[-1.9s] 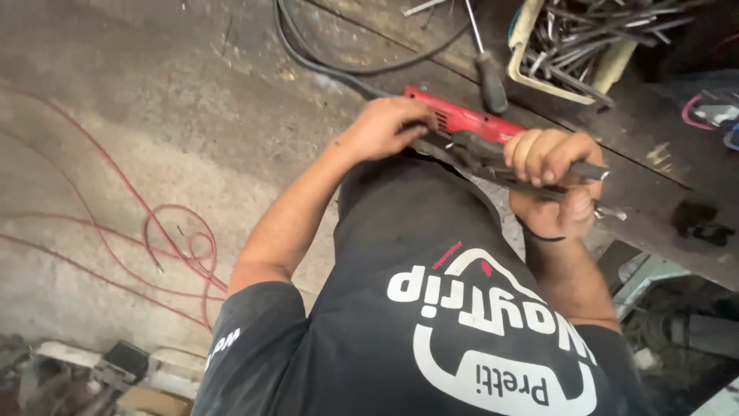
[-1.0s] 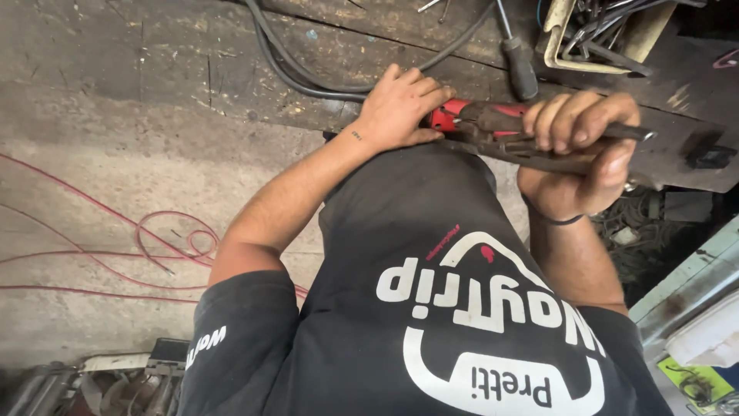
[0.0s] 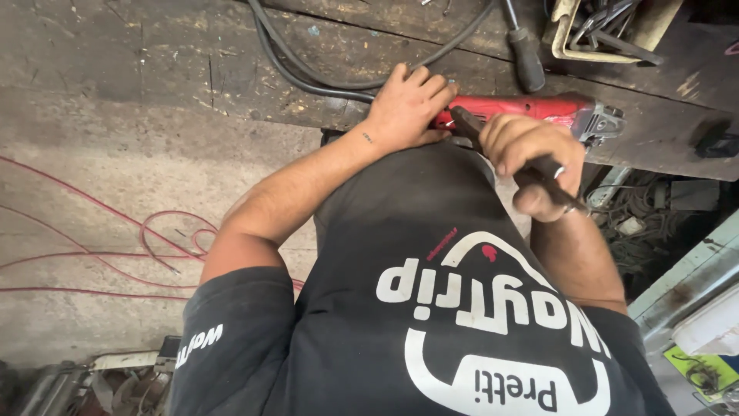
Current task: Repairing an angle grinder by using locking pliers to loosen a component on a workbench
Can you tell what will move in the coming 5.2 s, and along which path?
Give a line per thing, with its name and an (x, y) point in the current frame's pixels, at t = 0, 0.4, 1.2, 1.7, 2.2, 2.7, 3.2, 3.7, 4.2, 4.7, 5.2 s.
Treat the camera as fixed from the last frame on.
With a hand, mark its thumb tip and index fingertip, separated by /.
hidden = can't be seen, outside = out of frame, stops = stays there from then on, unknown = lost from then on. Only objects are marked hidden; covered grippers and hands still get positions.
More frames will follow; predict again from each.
red angle grinder: (525, 114) (526, 114) (535, 115) (544, 119) (547, 116) (558, 120) (568, 128) (562, 135) (577, 140) (595, 139) (595, 138)
locking pliers: (514, 159) (500, 154) (502, 174) (507, 184) (545, 179) (570, 184) (563, 207) (515, 179) (519, 169) (518, 180) (536, 168)
left hand: (449, 134)/(454, 85) (450, 135)/(451, 90) (439, 123)/(454, 89) (434, 126)/(469, 86) (442, 122)/(464, 91) (440, 133)/(466, 98) (461, 154)/(470, 135) (475, 165)/(483, 138) (473, 152)/(487, 143) (500, 203)/(558, 140) (496, 151)/(509, 139)
right hand: (521, 205)/(501, 174) (515, 187)/(483, 163) (531, 240)/(470, 204) (517, 287)/(498, 192) (519, 194)/(491, 170) (617, 242)/(539, 216) (602, 261)/(494, 211) (570, 225)/(560, 224) (546, 218)/(511, 200) (541, 203)/(557, 183) (555, 210)/(535, 196)

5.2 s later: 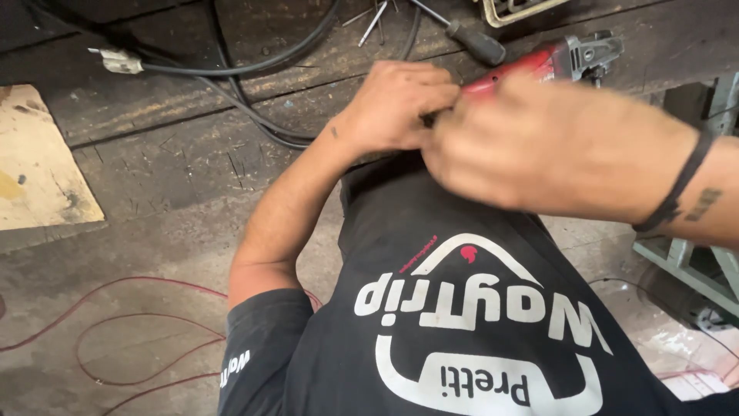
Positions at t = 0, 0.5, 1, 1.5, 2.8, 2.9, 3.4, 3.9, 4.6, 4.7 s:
red angle grinder: (522, 69) (526, 68) (513, 82) (523, 75) (518, 70) (514, 81) (546, 53) (514, 77) (529, 72) (527, 72)
locking pliers: (432, 119) (452, 136) (454, 128) (477, 141) (441, 130) (459, 120) (479, 122) (464, 133) (455, 136) (460, 132)
left hand: (439, 122)/(442, 107) (463, 144)/(492, 80) (463, 166)/(498, 121) (482, 145)/(473, 90) (460, 164)/(486, 90) (457, 162)/(488, 67) (491, 117)/(458, 89) (460, 173)/(512, 99) (467, 143)/(503, 71) (462, 153)/(504, 68)
right hand: (472, 148)/(443, 143) (462, 141)/(498, 105) (476, 177)/(488, 177) (452, 180)/(490, 100) (482, 140)/(491, 140) (486, 162)/(502, 151) (450, 169)/(481, 57) (485, 184)/(498, 167) (469, 175)/(483, 146) (473, 177)/(455, 145)

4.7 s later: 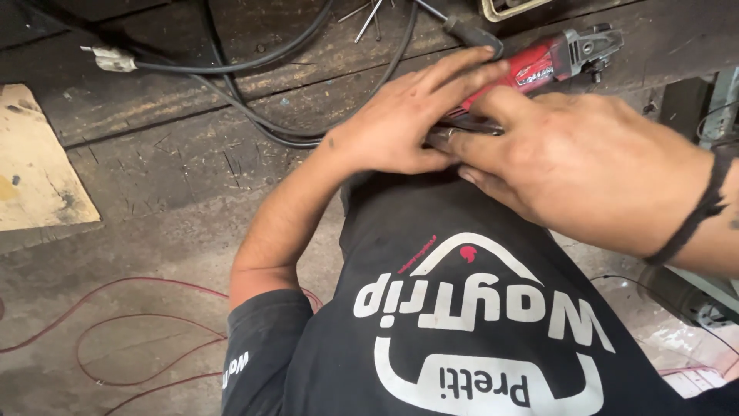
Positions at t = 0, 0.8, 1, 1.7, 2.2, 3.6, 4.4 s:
red angle grinder: (524, 69) (532, 56) (526, 64) (532, 74) (536, 70) stops
locking pliers: (456, 131) (480, 106) (495, 142) (498, 145) (500, 145) (451, 129) (485, 139)
left hand: (460, 152)/(500, 65) (474, 119)/(463, 75) (469, 176)/(486, 101) (458, 146)/(456, 98) (455, 173)/(462, 126) (426, 111)/(413, 120) (443, 163)/(457, 130)
right hand: (470, 176)/(452, 144) (490, 190)/(512, 70) (561, 126)/(499, 114) (532, 108)/(462, 160) (526, 91)/(462, 147) (536, 109)/(430, 114) (511, 103)/(444, 152)

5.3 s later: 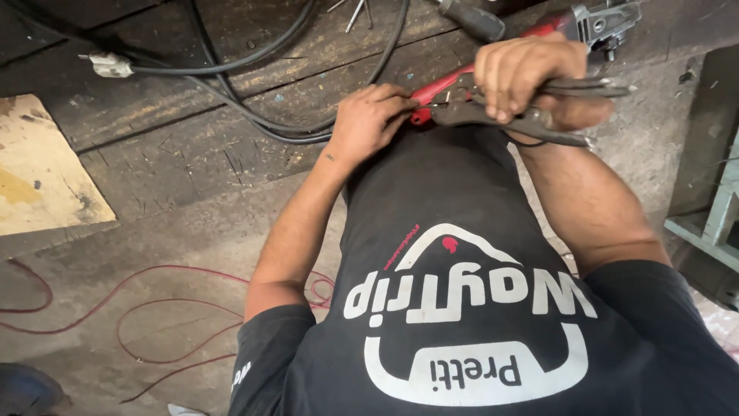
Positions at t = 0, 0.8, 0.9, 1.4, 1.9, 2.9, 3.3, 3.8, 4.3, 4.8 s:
red angle grinder: (514, 49) (503, 68) (502, 64) (503, 64) (505, 64) (510, 63) (486, 56) (506, 52) (514, 52) (509, 58)
locking pliers: (508, 111) (482, 151) (476, 149) (455, 146) (442, 148) (408, 188) (419, 188) (443, 183) (459, 183) (471, 198)
left hand: (410, 112)/(414, 104) (393, 114)/(395, 97) (402, 131)/(405, 90) (421, 131)/(406, 81) (419, 132)/(405, 83) (420, 133)/(407, 79) (417, 160)/(419, 112) (428, 154)/(422, 136) (419, 177)/(410, 152) (426, 157)/(412, 152)
right hand: (587, 109)/(518, 107) (540, 186)/(484, 156) (537, 181)/(478, 154) (484, 167)/(450, 145) (457, 162)/(440, 142) (406, 249)/(412, 206) (452, 223)/(421, 200) (444, 214)/(412, 195) (476, 189)/(449, 205) (520, 230)/(428, 197)

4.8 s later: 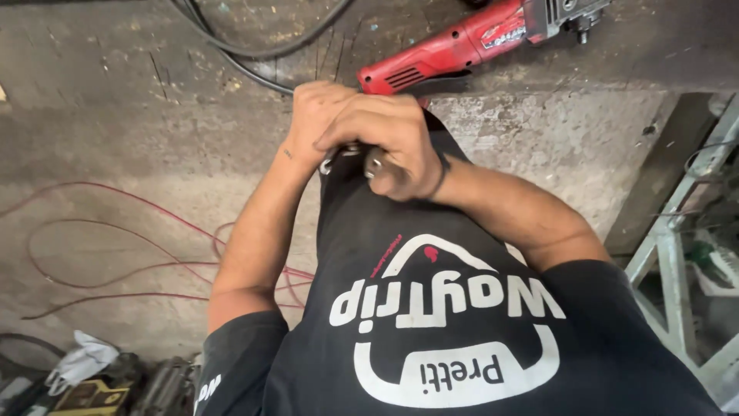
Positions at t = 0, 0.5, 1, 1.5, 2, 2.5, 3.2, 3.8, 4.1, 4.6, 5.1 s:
red angle grinder: (473, 42) (470, 52) (430, 77) (436, 77) (430, 75) (426, 70) (416, 75) (420, 74) (412, 72) (418, 72) (412, 71)
locking pliers: (360, 156) (366, 188) (357, 138) (348, 137) (344, 98) (357, 133) (327, 121) (342, 159) (333, 125) stops
left hand: (367, 124)/(356, 115) (351, 129)/(334, 108) (333, 158)/(394, 121) (359, 156)/(359, 112) (336, 129)/(401, 119) (341, 123)/(343, 105) (310, 142)/(381, 125) (366, 123)/(368, 127) (322, 148)/(366, 128) (363, 110)/(360, 106) (319, 145)/(379, 129)
right hand: (392, 199)/(324, 147) (373, 211)/(322, 178) (363, 219)/(359, 178) (340, 214)/(379, 126) (335, 161)/(333, 131) (336, 182)/(322, 146) (337, 177)/(342, 181) (308, 152)/(377, 194) (350, 179)/(356, 176) (267, 180)/(332, 114) (348, 187)/(346, 188)

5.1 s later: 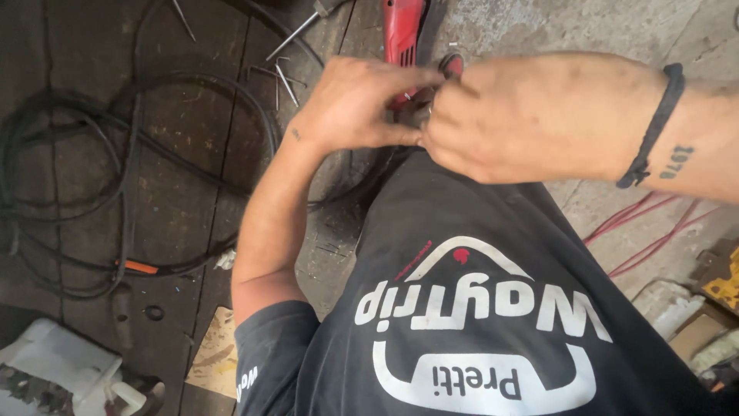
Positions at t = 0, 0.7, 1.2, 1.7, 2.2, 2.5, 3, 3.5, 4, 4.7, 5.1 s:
red angle grinder: (402, 23) (402, 21) (402, 17) (400, 23) (403, 18) (403, 22) (404, 35) (407, 30) (401, 35) (407, 41) (403, 48)
locking pliers: (413, 112) (420, 124) (415, 127) (419, 110) (437, 108) (440, 108) (458, 125) (438, 117) (445, 119) (413, 111) (449, 134)
left hand: (427, 140)/(439, 77) (433, 118)/(451, 47) (429, 136)/(417, 87) (428, 146)/(441, 83) (441, 119)/(408, 105) (431, 109)/(414, 102) (427, 132)/(409, 113) (427, 118)/(409, 114) (435, 120)/(396, 113) (430, 93)/(409, 94) (413, 117)/(392, 105)
right hand: (472, 123)/(474, 127) (435, 129)/(460, 121) (403, 184)/(454, 121) (471, 135)/(448, 137) (452, 132)/(407, 139) (421, 177)/(434, 64) (484, 148)/(428, 136) (523, 91)/(407, 98) (528, 46)/(415, 102) (488, 88)/(410, 85) (428, 85)/(388, 129)

